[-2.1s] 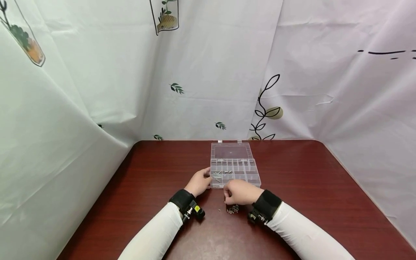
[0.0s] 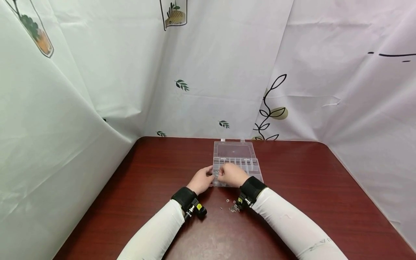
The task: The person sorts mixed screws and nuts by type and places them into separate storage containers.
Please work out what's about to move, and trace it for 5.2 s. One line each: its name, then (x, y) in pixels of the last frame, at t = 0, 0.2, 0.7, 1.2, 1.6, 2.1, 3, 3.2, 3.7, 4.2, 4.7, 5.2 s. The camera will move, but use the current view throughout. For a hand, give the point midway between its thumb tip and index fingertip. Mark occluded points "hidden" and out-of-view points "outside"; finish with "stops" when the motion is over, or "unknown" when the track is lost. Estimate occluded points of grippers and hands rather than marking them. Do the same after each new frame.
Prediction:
small silver screw: hidden hidden (243, 202) (243, 202) (243, 202) (243, 202) (243, 202) (243, 201) (244, 189) (238, 178) (232, 178) (232, 179)
right hand: (223, 180) (224, 176) (234, 176) (245, 192) (247, 204) (247, 206) (250, 205) (250, 204) (250, 191) (241, 181) (235, 181) (234, 181)

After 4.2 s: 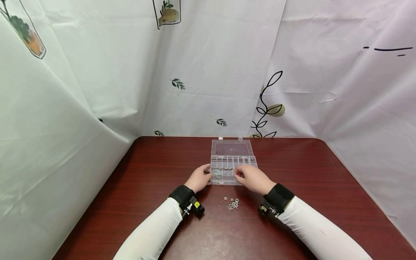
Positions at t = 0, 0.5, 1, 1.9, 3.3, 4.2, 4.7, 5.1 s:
right hand: (238, 179) (232, 179) (231, 179) (240, 192) (242, 210) (242, 210) (241, 209) (239, 204)

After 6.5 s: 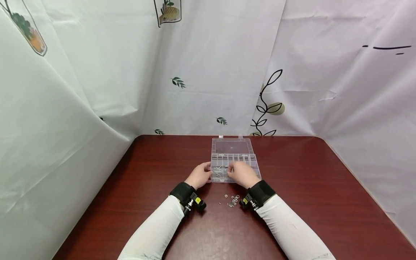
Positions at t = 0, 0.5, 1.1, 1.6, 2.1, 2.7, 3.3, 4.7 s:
small silver screw: (220, 204) (220, 204) (218, 204) (218, 204) (219, 188) (231, 174) (231, 176) hidden
right hand: (231, 175) (223, 195) (222, 207) (222, 207) (224, 189) (235, 176) (234, 178) (231, 207)

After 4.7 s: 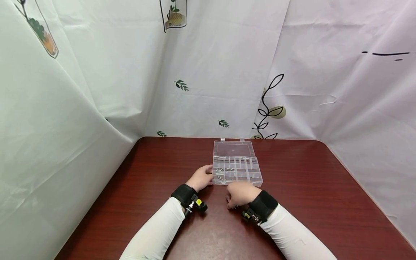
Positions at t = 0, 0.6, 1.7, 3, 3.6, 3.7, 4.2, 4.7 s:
small silver screw: (228, 206) (229, 205) (232, 178) hidden hidden hidden hidden hidden
right hand: (234, 208) (234, 206) (237, 181) (234, 182) (240, 209) stops

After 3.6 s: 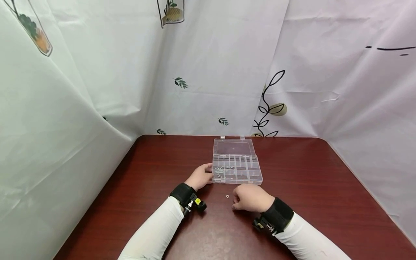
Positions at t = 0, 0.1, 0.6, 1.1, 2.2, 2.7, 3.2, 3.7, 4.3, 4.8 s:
small silver screw: hidden hidden hidden (232, 202) (231, 193) (231, 172) (231, 176) (232, 175) hidden hidden
right hand: (239, 208) (239, 210) (239, 210) (237, 208) (236, 194) (235, 174) (236, 178) (236, 178) (231, 198) (233, 203)

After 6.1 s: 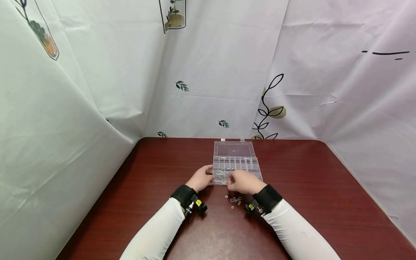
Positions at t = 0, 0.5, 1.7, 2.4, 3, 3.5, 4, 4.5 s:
small silver screw: (228, 186) (231, 178) hidden hidden hidden hidden hidden hidden
small silver nut: (232, 207) (232, 207) (232, 207) (232, 207) (232, 208) (232, 208) (237, 189) (240, 166)
right hand: (233, 188) (235, 180) (234, 179) (237, 209) (236, 209) (237, 209) (242, 190) (246, 168)

